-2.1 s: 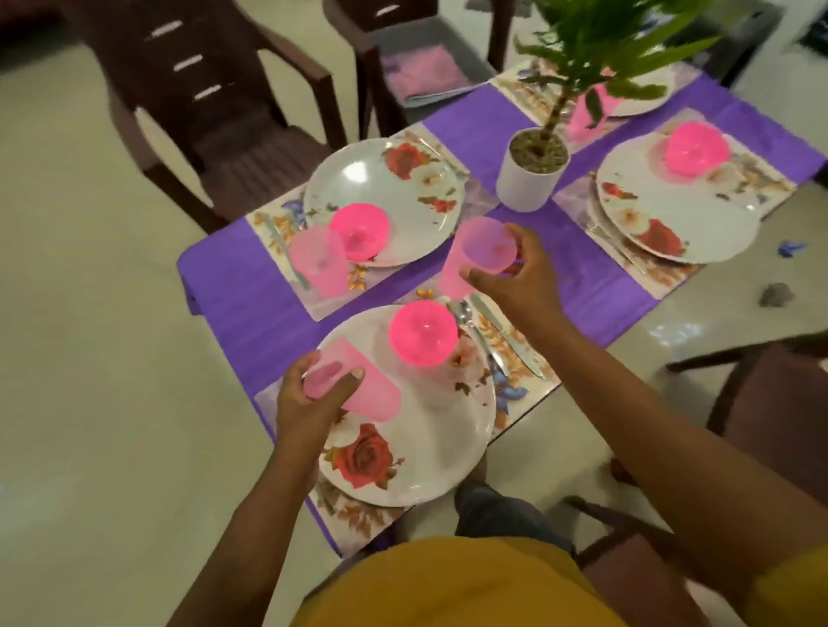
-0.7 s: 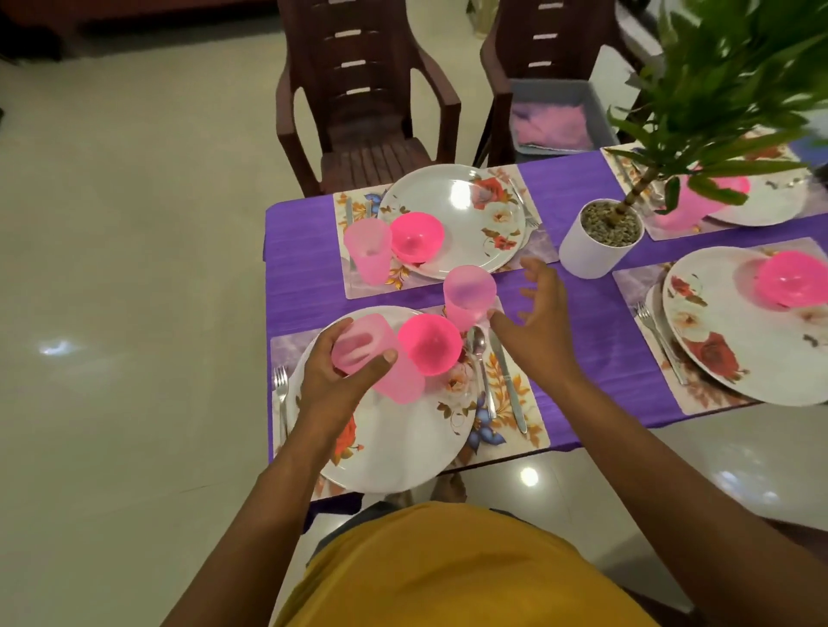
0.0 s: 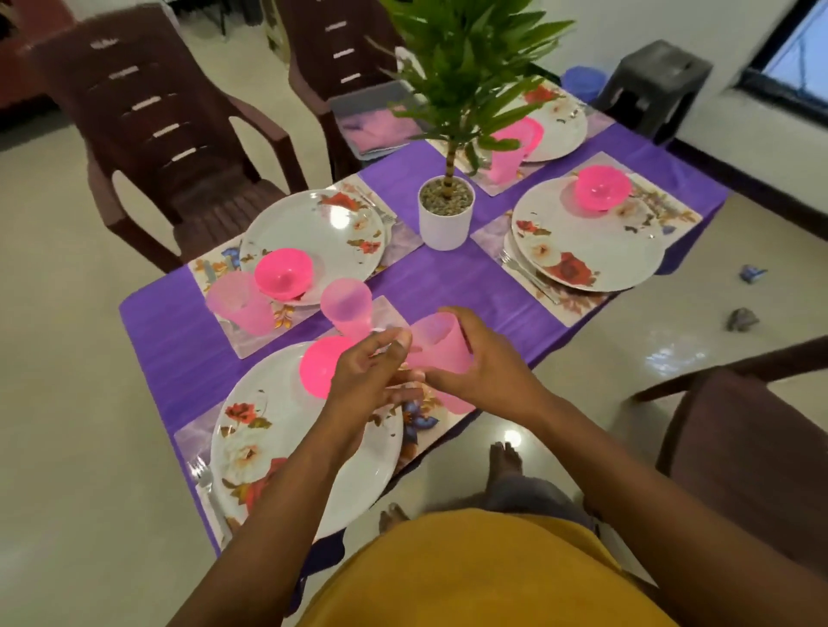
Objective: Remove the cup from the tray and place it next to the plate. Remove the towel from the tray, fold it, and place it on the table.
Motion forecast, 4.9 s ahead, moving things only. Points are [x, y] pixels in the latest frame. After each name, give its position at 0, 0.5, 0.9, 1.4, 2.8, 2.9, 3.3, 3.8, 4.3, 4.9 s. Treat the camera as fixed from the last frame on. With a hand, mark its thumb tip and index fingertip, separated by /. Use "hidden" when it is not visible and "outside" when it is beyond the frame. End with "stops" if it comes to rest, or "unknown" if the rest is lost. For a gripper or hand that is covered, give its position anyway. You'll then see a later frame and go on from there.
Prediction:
translucent pink cup: [442, 358] [612, 292] [679, 235] [679, 179] [593, 144] stops
left hand: [405, 336]/[407, 331] [542, 284]/[543, 278] [626, 250]/[619, 241] [615, 221]/[589, 207] [612, 244]/[565, 208] [612, 244]/[565, 208] [611, 244]/[564, 209] [603, 211]/[574, 192] [669, 124]/[665, 113] [731, 94]/[730, 87]
right hand: [416, 370]/[439, 309] [616, 273]/[619, 241] [688, 219]/[704, 183] [686, 157]/[700, 137] [608, 147]/[601, 112] [608, 147]/[602, 113] [613, 147]/[606, 108] [653, 133]/[642, 94] [695, 114]/[683, 100] [762, 76]/[751, 71]

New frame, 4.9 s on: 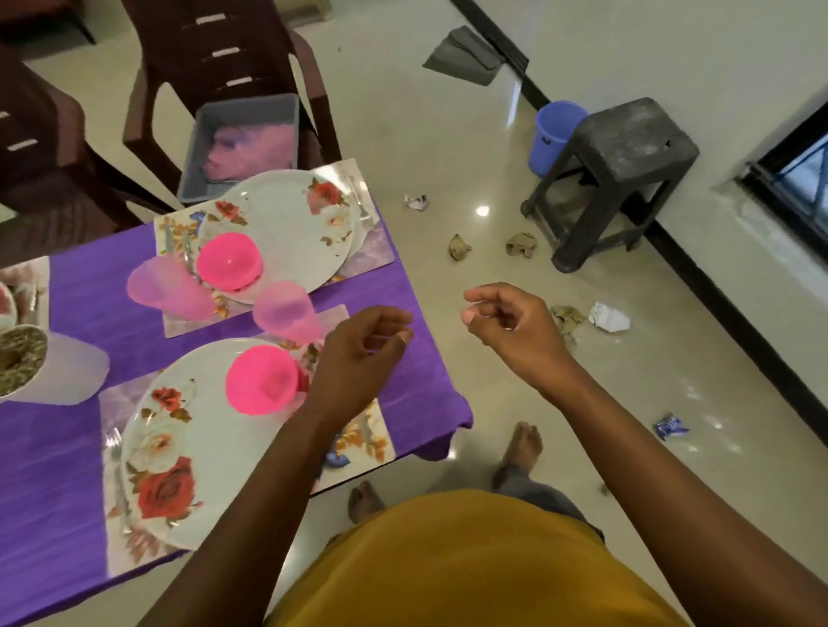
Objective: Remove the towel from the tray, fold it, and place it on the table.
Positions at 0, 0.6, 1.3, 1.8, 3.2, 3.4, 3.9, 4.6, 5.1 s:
pink towel with purple patch: [251, 151] [251, 151] [251, 151] [251, 151] [251, 151] [251, 151] [245, 150] [246, 152] [241, 133]
left hand: [402, 333]/[407, 320] [539, 245]/[536, 239] [432, 138]/[433, 131] [367, 58]/[368, 54] [233, 102]/[232, 103] [236, 127]/[235, 131] [237, 156]/[235, 162] [236, 159]/[241, 165] [231, 143]/[235, 148]
right hand: [466, 314]/[465, 296] [589, 232]/[582, 223] [467, 96]/[461, 94] [395, 27]/[390, 28] [250, 76]/[245, 77] [254, 110]/[250, 112] [255, 126]/[250, 132] [256, 126]/[256, 133] [248, 108]/[248, 110]

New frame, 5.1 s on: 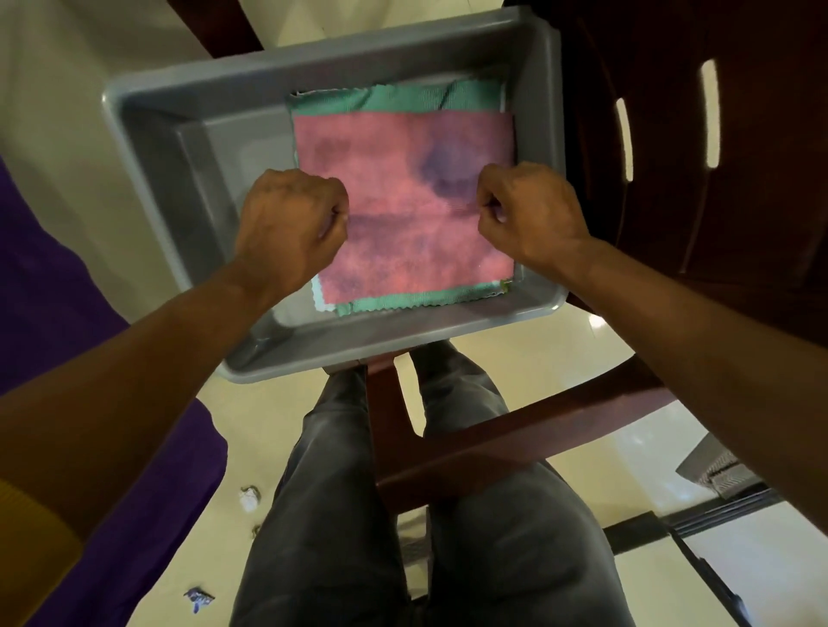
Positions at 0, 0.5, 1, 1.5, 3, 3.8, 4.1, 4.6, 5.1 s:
pink towel with purple patch: [408, 204] [390, 212] [146, 425] hidden hidden outside outside hidden hidden
left hand: [331, 212]/[331, 217] [249, 223]/[258, 193] outside unknown
right hand: [494, 212]/[490, 209] [531, 206]/[505, 202] [454, 365]/[441, 344] unknown

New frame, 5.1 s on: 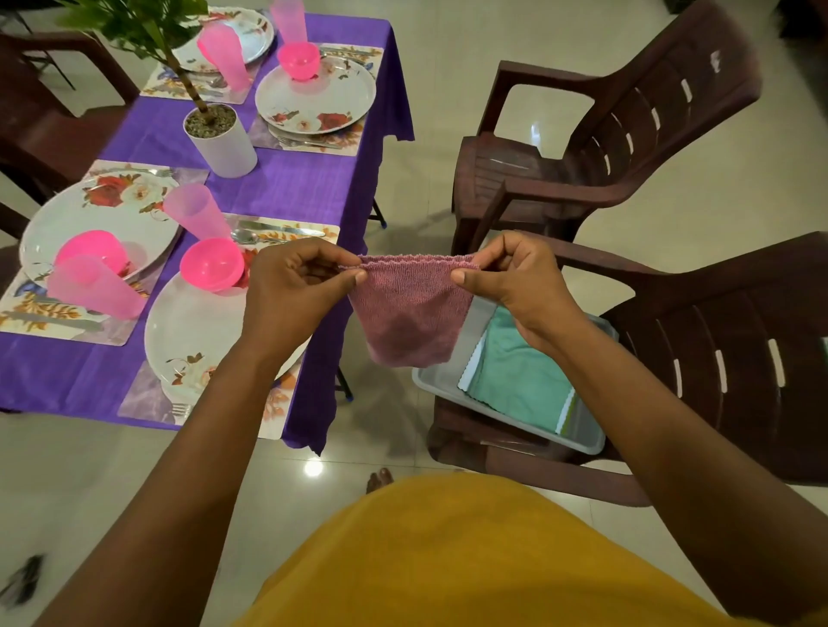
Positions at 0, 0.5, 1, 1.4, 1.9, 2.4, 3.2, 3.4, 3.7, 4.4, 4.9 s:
pink towel with purple patch: [411, 309] [411, 297] [411, 302] [420, 287] [416, 307] [400, 298] [404, 296] [395, 322] [399, 312] [410, 270] [423, 287]
left hand: [362, 272]/[358, 257] [358, 267]/[342, 244] [360, 249]/[368, 268] [350, 222]/[397, 242] [388, 263]/[406, 254] [379, 275]/[394, 256] [346, 300]/[366, 278] [341, 300]/[357, 301] [350, 276]/[357, 259] [347, 243]/[363, 223] [351, 256]/[364, 240]
right hand: [455, 280]/[477, 268] [457, 270]/[480, 236] [464, 254]/[469, 251] [473, 196]/[469, 197] [476, 247]/[439, 290] [473, 238]/[400, 295] [453, 296]/[423, 276] [469, 308]/[436, 313] [446, 281]/[431, 254] [463, 248]/[451, 228] [474, 241]/[461, 234]

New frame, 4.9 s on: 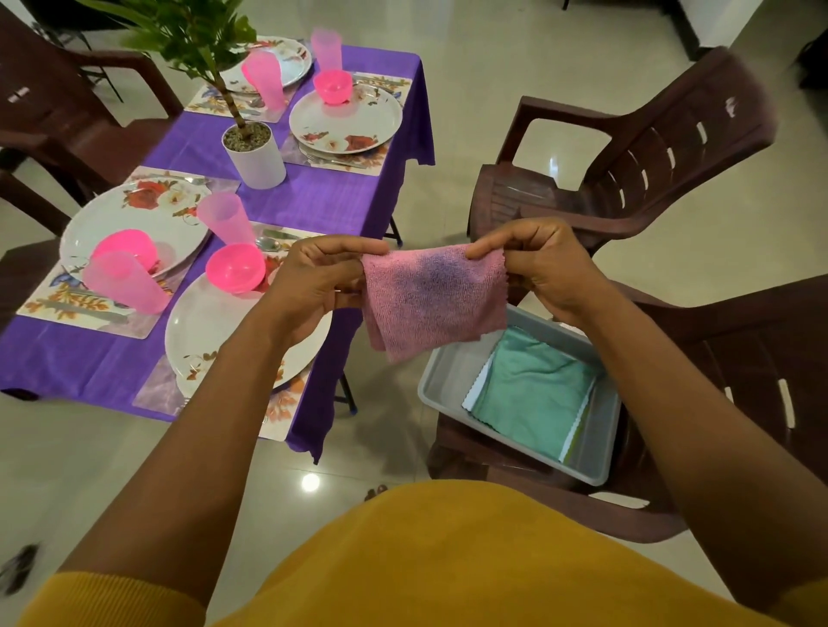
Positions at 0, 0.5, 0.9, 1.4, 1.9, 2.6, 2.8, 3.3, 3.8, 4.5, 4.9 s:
pink towel with purple patch: [435, 299] [435, 302] [438, 302] [455, 293] [453, 324] [432, 331] [432, 336] [422, 340] [431, 348] [405, 315] [356, 281]
left hand: [368, 266]/[382, 252] [375, 267]/[385, 259] [376, 258]/[383, 252] [406, 297]/[407, 250] [417, 328]/[431, 245] [386, 304]/[383, 286] [381, 306]/[381, 291] [389, 315]/[385, 305] [391, 308]/[384, 299] [339, 267]/[383, 297] [321, 266]/[327, 257]
right hand: [486, 258]/[473, 251] [498, 271]/[481, 257] [497, 261]/[482, 255] [487, 271]/[482, 235] [493, 278]/[473, 295] [458, 315]/[454, 273] [452, 313]/[445, 272] [457, 321]/[463, 313] [465, 314]/[466, 297] [436, 252]/[424, 266] [381, 254]/[387, 246]

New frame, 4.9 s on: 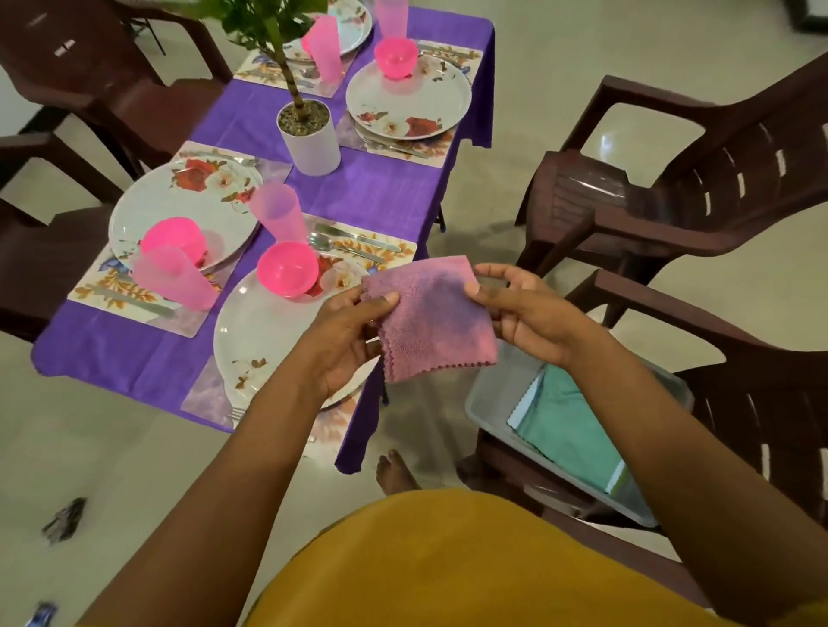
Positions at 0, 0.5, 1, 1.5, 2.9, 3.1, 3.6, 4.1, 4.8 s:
pink towel with purple patch: [433, 317] [377, 281] [377, 221] [385, 171] [364, 177] [365, 178] [371, 180] [375, 175] [372, 187]
left hand: [397, 299]/[400, 285] [342, 276]/[347, 270] [338, 242]/[330, 232] [359, 195]/[348, 209] [355, 227]/[337, 209] [345, 229]/[331, 210] [345, 229]/[327, 197] [373, 229]/[364, 207] [429, 280]/[435, 256]
right hand: [468, 292]/[468, 275] [421, 265]/[417, 257] [414, 218]/[403, 200] [417, 173]/[395, 165] [381, 191]/[372, 184] [390, 202]/[382, 192] [394, 216]/[388, 194] [388, 226]/[395, 196] [480, 291]/[491, 277]

